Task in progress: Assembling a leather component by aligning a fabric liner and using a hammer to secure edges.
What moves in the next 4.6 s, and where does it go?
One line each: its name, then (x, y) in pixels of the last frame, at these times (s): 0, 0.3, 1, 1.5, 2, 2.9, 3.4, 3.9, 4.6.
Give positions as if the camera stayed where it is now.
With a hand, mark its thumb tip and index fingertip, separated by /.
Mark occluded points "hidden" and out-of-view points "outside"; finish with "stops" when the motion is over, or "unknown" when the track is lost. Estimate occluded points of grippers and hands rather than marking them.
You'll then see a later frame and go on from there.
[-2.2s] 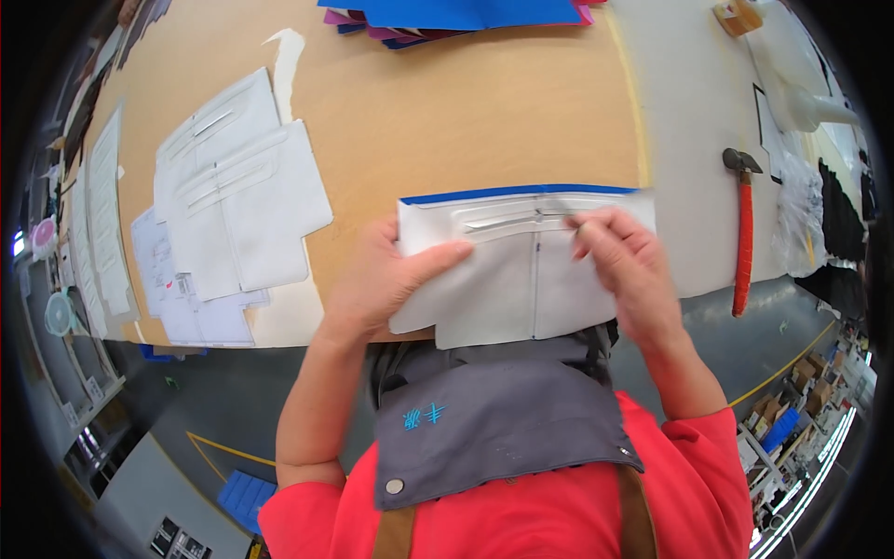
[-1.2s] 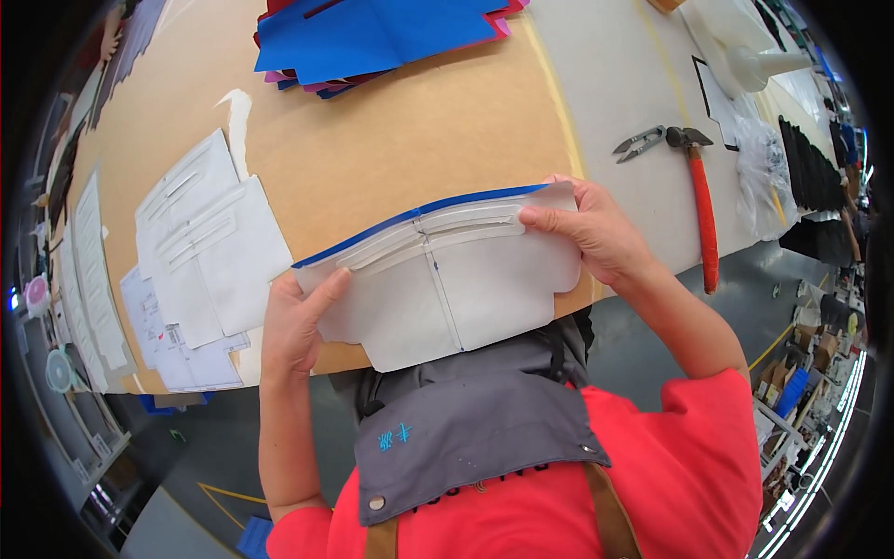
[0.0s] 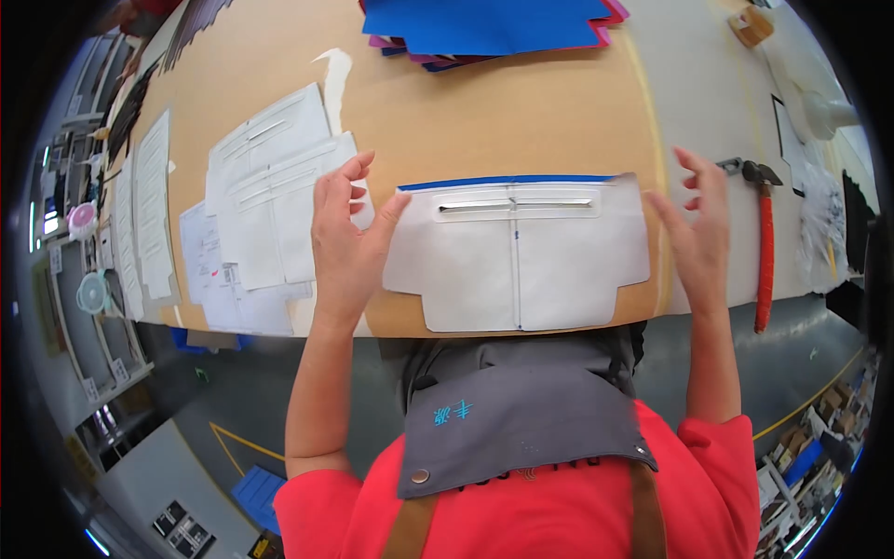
left hand: (410, 199)/(385, 169) (444, 216)/(427, 210) (431, 208)/(424, 214) (430, 210)/(425, 216) (432, 215)/(430, 219) (430, 207)/(408, 194) (458, 182)/(436, 154) (473, 181)/(456, 182) (481, 179)/(472, 176)
right hand: (644, 197)/(649, 170) (620, 205)/(619, 189) (592, 210)/(606, 206) (603, 208)/(610, 210) (609, 208)/(616, 211) (607, 207)/(619, 203) (538, 210)/(539, 190) (513, 219)/(519, 208) (505, 207)/(510, 200)

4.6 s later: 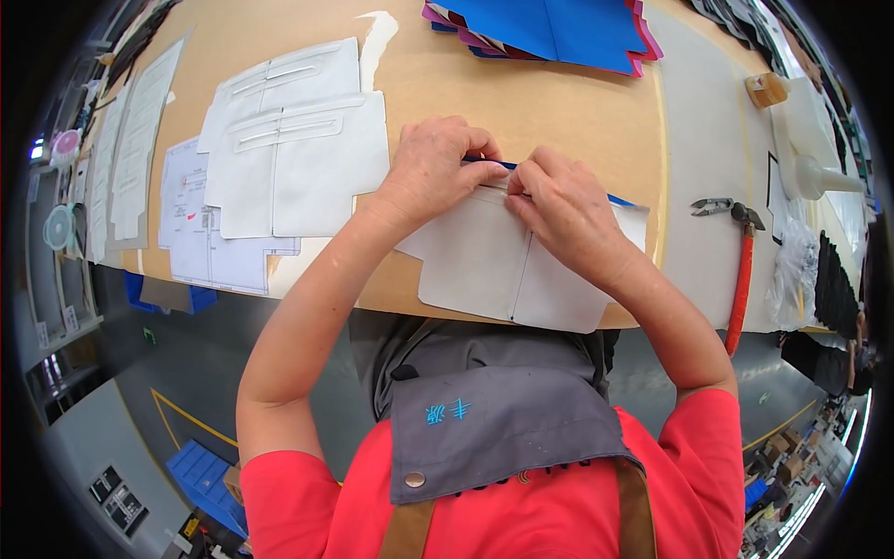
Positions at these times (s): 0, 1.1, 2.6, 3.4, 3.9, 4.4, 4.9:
left hand: (498, 168)/(488, 164) (445, 183)/(436, 180) (437, 210)/(461, 185) (448, 231)/(473, 198) (458, 234)/(483, 199) (469, 246)/(497, 212) (474, 247)/(504, 209)
right hand: (515, 200)/(522, 194) (486, 200)/(483, 189) (494, 215)/(477, 190) (524, 231)/(502, 201) (528, 223)/(519, 205) (537, 237)/(513, 214) (544, 234)/(535, 218)

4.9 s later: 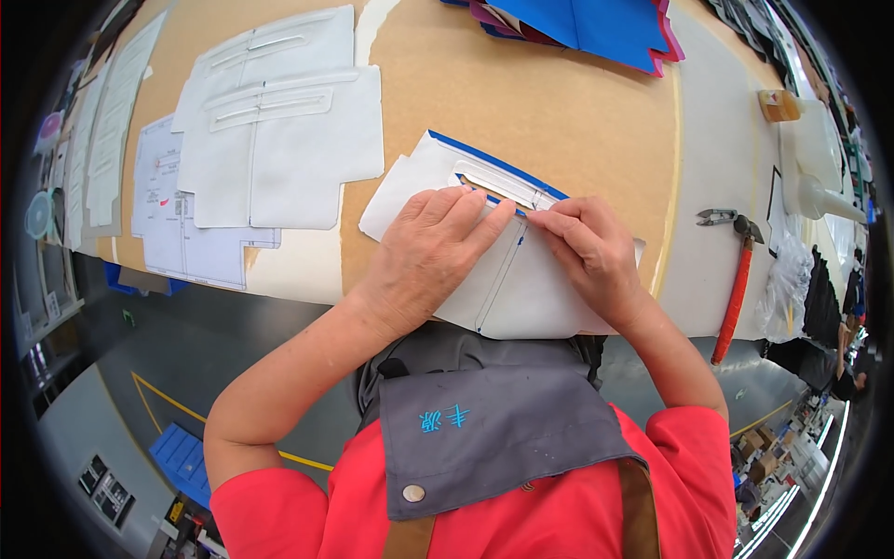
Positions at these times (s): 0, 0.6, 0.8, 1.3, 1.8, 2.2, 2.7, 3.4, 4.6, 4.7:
left hand: (472, 241)/(507, 203) (479, 251)/(512, 215) (480, 252)/(513, 216) (479, 254)/(521, 222) (476, 255)/(518, 227) (471, 256)/(514, 229) (471, 253)/(526, 228) (481, 263)/(527, 227) (486, 267)/(535, 231) (485, 267)/(535, 231)
right hand: (547, 231)/(540, 215) (554, 238)/(539, 211) (555, 248)/(541, 219) (556, 245)/(548, 216) (560, 258)/(541, 229) (563, 255)/(548, 229) (557, 255)/(547, 234) (559, 259)/(569, 244) (570, 262)/(557, 239) (571, 263)/(556, 239)

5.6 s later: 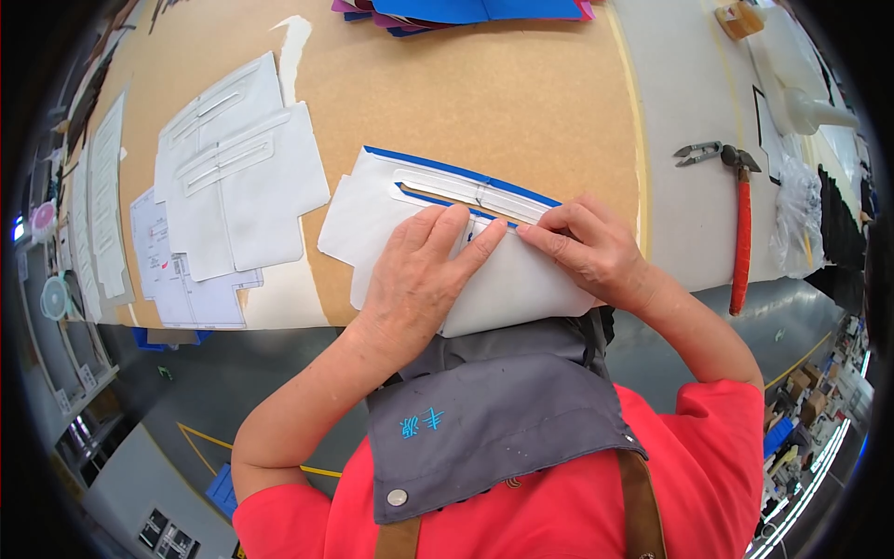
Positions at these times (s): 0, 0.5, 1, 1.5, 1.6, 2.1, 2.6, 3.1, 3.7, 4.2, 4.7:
white leather panel with blue edge and slot: (465, 254) (463, 253) (464, 254) (464, 257) (464, 257) (464, 256) (462, 255) (462, 254) (465, 251) (523, 177) (491, 158)
left hand: (455, 264)/(499, 223) (473, 272)/(510, 227) (478, 274)/(519, 232) (487, 278)/(525, 233) (489, 280)/(528, 235) (504, 286)/(537, 244) (504, 285)/(538, 244) (500, 286)/(536, 245) (419, 265)/(422, 226) (502, 166)/(549, 160) (381, 205)/(385, 188)
right hand: (553, 248)/(528, 227) (553, 247)/(537, 222) (563, 263)/(538, 236) (566, 258)/(549, 239) (568, 260)/(549, 243) (571, 259)/(557, 244) (577, 272)/(560, 246) (580, 281)/(556, 253) (574, 229)/(564, 208) (565, 221)/(556, 193) (458, 210)/(459, 199)

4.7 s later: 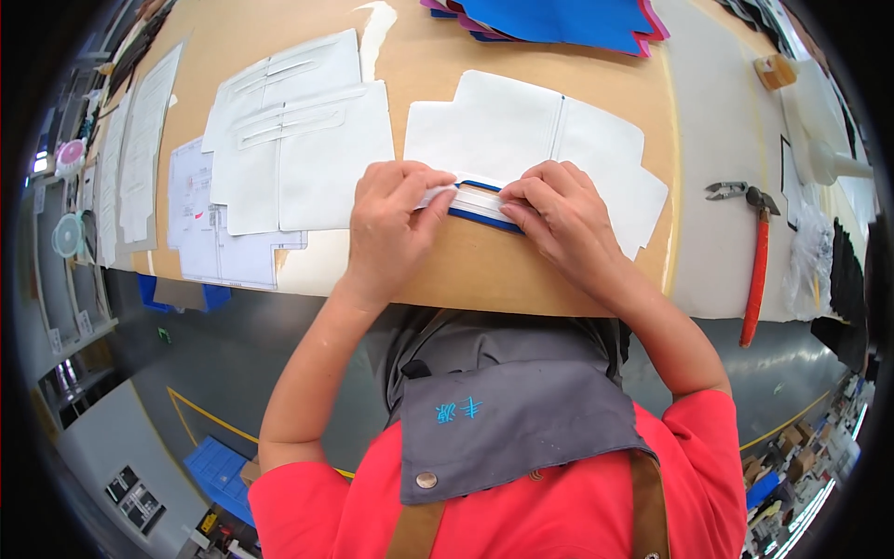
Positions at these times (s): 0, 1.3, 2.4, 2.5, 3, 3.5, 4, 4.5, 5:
white leather panel with blue edge and slot: (548, 165) (548, 177) (543, 171) (543, 169) (547, 180) stops
left hand: (438, 191)/(446, 176) (453, 189)/(444, 173) (438, 209)/(456, 186) (439, 222)/(463, 196) (447, 237)/(471, 202) (453, 244)/(476, 203) (461, 255)/(489, 213) (468, 259)/(500, 220) (478, 267)/(508, 225)
right hand: (511, 209)/(514, 198) (490, 211)/(478, 196) (491, 220)/(477, 199) (495, 219)/(479, 198) (516, 234)/(499, 213) (528, 229)/(513, 212) (534, 238)/(517, 213) (549, 252)/(520, 227) (550, 251)/(539, 234)

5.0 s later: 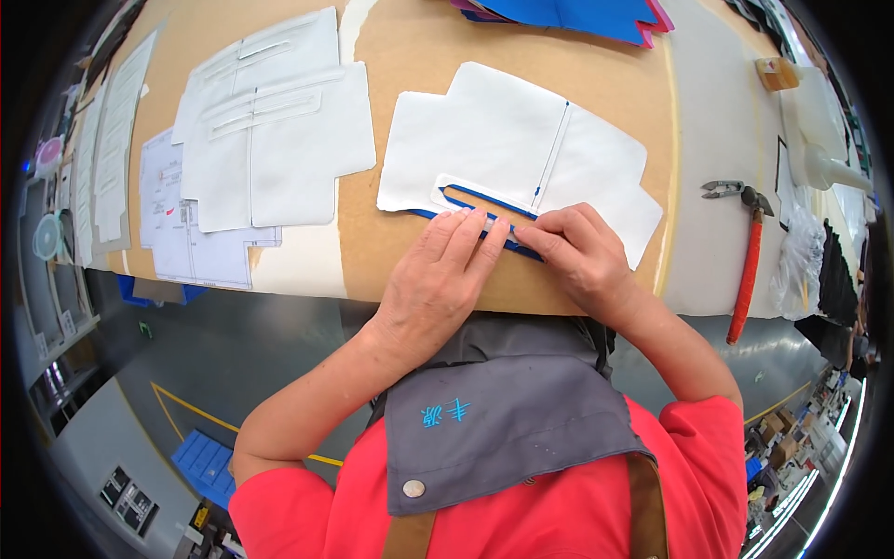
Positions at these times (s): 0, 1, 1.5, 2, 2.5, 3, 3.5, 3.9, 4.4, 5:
left hand: (464, 261)/(497, 218) (467, 267)/(500, 233) (472, 267)/(501, 232) (460, 256)/(491, 218) (453, 259)/(494, 225) (449, 266)/(501, 233) (450, 264)/(506, 236) (453, 267)/(504, 237) (446, 269)/(514, 240) (449, 270)/(514, 241)
right hand: (540, 245)/(530, 228) (524, 231)/(527, 222) (521, 225)/(526, 217) (536, 232)/(530, 218) (548, 248)/(521, 229) (542, 257)/(519, 232) (549, 262)/(529, 230) (555, 265)/(534, 233) stops

